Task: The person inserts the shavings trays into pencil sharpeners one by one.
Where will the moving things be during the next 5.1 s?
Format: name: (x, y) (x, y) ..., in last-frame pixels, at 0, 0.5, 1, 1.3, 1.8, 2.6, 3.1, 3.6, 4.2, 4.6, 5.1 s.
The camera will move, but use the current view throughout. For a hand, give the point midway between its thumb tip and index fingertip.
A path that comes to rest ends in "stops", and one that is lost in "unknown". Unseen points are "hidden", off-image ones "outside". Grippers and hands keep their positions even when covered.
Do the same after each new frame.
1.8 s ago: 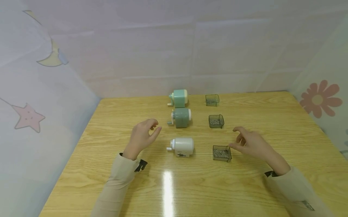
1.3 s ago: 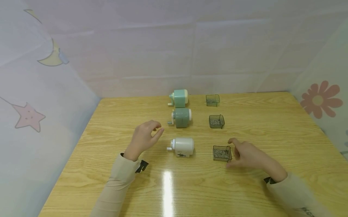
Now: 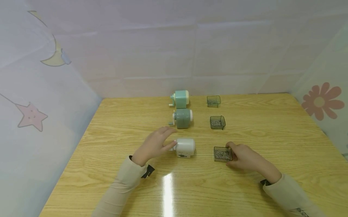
clear gray shavings tray: (222, 154) (222, 153) (221, 153) (221, 152) (218, 151) (212, 151) (208, 151) (205, 151) (203, 151) stops
left hand: (180, 137) (182, 139) (183, 144) stops
right hand: (230, 157) (229, 156) (228, 155) (227, 155) (224, 154) (218, 153) (214, 154) (212, 154) (210, 154) (209, 154) (207, 154)

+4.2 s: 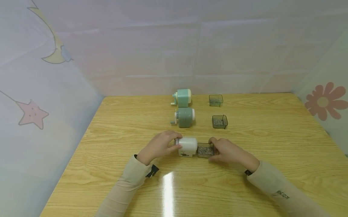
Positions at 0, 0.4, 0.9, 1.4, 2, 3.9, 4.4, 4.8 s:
clear gray shavings tray: (206, 150) (205, 150) (203, 150) (202, 150) (201, 150) (198, 150) stops
right hand: (212, 153) (211, 153) (210, 153) (208, 153) (207, 152) (201, 152) stops

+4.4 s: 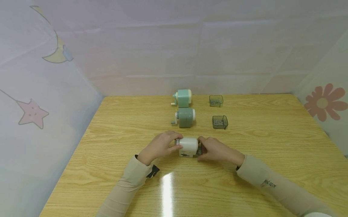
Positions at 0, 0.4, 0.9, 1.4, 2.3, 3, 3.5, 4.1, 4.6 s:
left hand: (186, 144) (186, 144) (186, 144) (186, 144) (186, 144) (186, 144) (186, 144) (187, 144) (183, 132)
right hand: (200, 152) (200, 152) (200, 152) (199, 153) (198, 153) (196, 152) (195, 152) (198, 152) (207, 144)

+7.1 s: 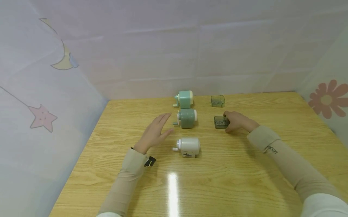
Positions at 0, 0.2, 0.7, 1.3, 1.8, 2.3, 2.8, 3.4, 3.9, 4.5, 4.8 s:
clear dark green shavings tray: (221, 122) (221, 123) (221, 121) (222, 121) (223, 120) (221, 120) (218, 121) (215, 120) (212, 120) (209, 120) (207, 120)
left hand: (175, 121) (175, 119) (178, 114) (185, 111) (187, 113) stops
right hand: (229, 124) (228, 123) (229, 122) (229, 122) (230, 121) (228, 120) (225, 121) (222, 121) (219, 120) (216, 120) (214, 120)

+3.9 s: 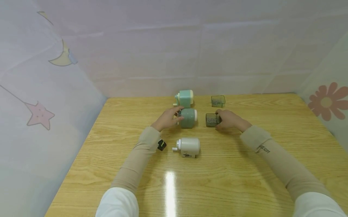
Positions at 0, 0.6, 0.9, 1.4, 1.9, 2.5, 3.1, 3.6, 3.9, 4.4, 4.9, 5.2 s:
clear dark green shavings tray: (212, 120) (209, 120) (208, 120) (206, 120) (204, 121) (203, 121) (202, 121) (201, 121) stops
right hand: (219, 120) (216, 120) (214, 120) (213, 120) (211, 121) (209, 121) (207, 121) (206, 121) (205, 121) (204, 121) stops

